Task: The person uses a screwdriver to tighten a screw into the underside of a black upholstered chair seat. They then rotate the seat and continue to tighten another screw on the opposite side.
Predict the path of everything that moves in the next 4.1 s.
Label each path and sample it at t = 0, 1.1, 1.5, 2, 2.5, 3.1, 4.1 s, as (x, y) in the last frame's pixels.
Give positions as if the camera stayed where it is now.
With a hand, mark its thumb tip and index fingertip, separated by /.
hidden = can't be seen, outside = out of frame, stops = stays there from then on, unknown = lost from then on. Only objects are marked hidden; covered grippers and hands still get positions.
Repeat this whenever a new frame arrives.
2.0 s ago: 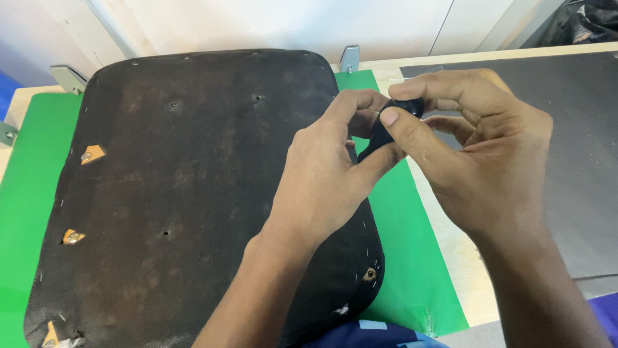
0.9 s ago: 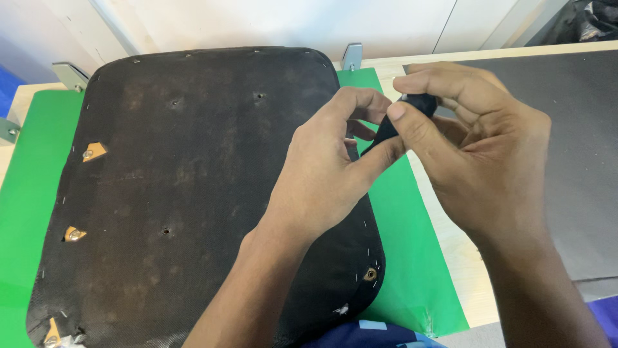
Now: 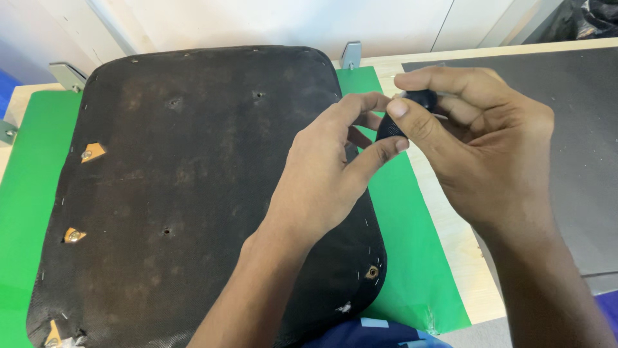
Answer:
black-handled screwdriver: (393, 121) (381, 119) (384, 124) (385, 118) (380, 121) (383, 119) (393, 112)
left hand: (406, 141)/(387, 106) (394, 141)/(385, 90) (400, 142)/(381, 108) (396, 137)/(384, 106) (401, 143)/(377, 101) (397, 144)/(366, 102) (393, 133)/(389, 97)
right hand: (399, 105)/(402, 81) (393, 124)/(398, 76) (389, 116)/(405, 79) (395, 118)/(408, 72) (390, 118)/(409, 82) (385, 115)/(398, 81) (403, 114)/(419, 66)

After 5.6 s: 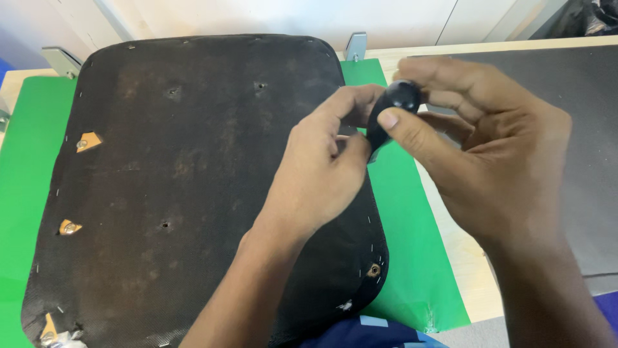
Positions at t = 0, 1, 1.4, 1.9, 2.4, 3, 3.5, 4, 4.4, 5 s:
black-handled screwdriver: (383, 118) (394, 113) (394, 113) (395, 117) (395, 118) (395, 118) (394, 111) (387, 114) stops
left hand: (362, 138)/(386, 90) (406, 131)/(393, 103) (403, 129)/(397, 90) (409, 130)/(397, 91) (400, 140)/(390, 95) (399, 138)/(392, 95) (392, 129)/(388, 90) (385, 137)/(380, 93) (391, 139)/(377, 93) (392, 134)/(375, 88)
right hand: (393, 118)/(408, 73) (416, 114)/(424, 72) (418, 112)/(425, 70) (418, 110)/(425, 68) (414, 103)/(427, 67) (415, 101)/(423, 68) (415, 108)/(412, 67) (404, 100)/(410, 58) stops

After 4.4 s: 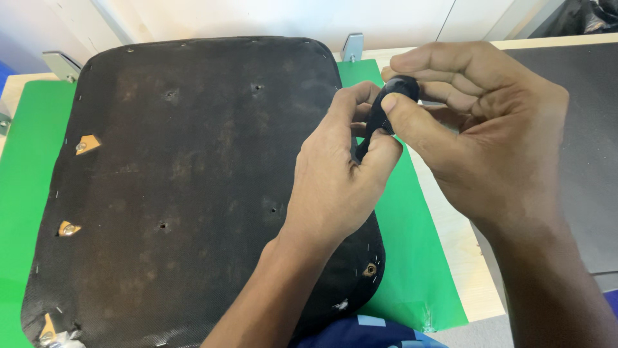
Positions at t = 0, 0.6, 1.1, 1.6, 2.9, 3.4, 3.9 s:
black-handled screwdriver: (380, 114) (381, 112) (376, 110) (383, 112) (381, 109) (364, 127) (369, 117)
left hand: (386, 135)/(373, 90) (387, 130)/(370, 86) (390, 121)/(384, 79) (394, 131)/(380, 84) (388, 125)/(377, 77) (332, 122)/(340, 91) (380, 138)/(369, 80)
right hand: (397, 95)/(402, 61) (397, 93)/(404, 56) (398, 101)/(405, 64) (389, 98)/(402, 67) (398, 101)/(400, 59) (377, 117)/(381, 75) (383, 113)/(388, 70)

